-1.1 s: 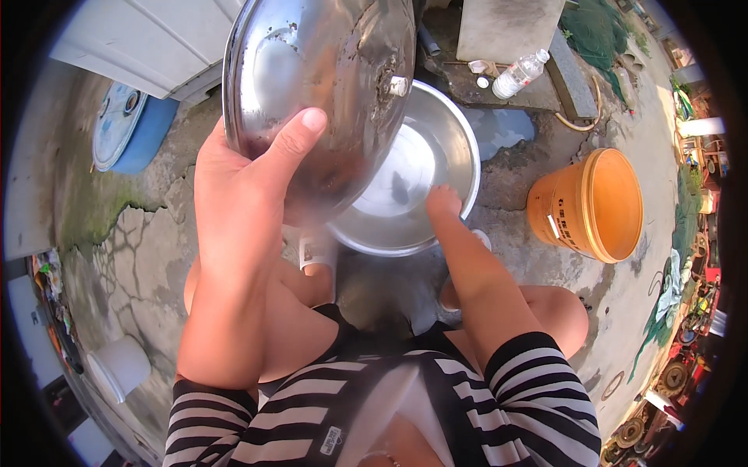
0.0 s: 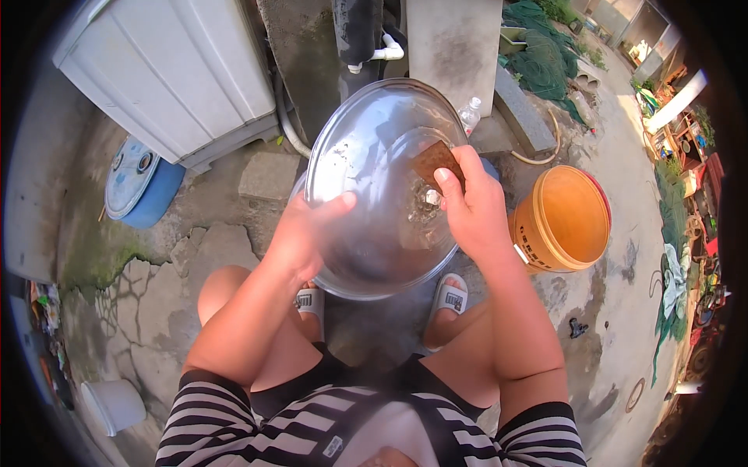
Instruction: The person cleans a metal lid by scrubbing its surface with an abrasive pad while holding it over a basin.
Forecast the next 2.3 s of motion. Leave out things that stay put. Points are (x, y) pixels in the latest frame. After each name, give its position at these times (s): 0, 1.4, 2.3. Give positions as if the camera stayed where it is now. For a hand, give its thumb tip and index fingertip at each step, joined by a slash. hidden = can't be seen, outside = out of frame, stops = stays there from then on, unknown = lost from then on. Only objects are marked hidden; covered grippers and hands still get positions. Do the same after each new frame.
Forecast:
round metal lid: (388, 187) (405, 189) (405, 187)
left hand: (353, 196)/(351, 179) (366, 209)/(367, 192) (367, 208)/(371, 193)

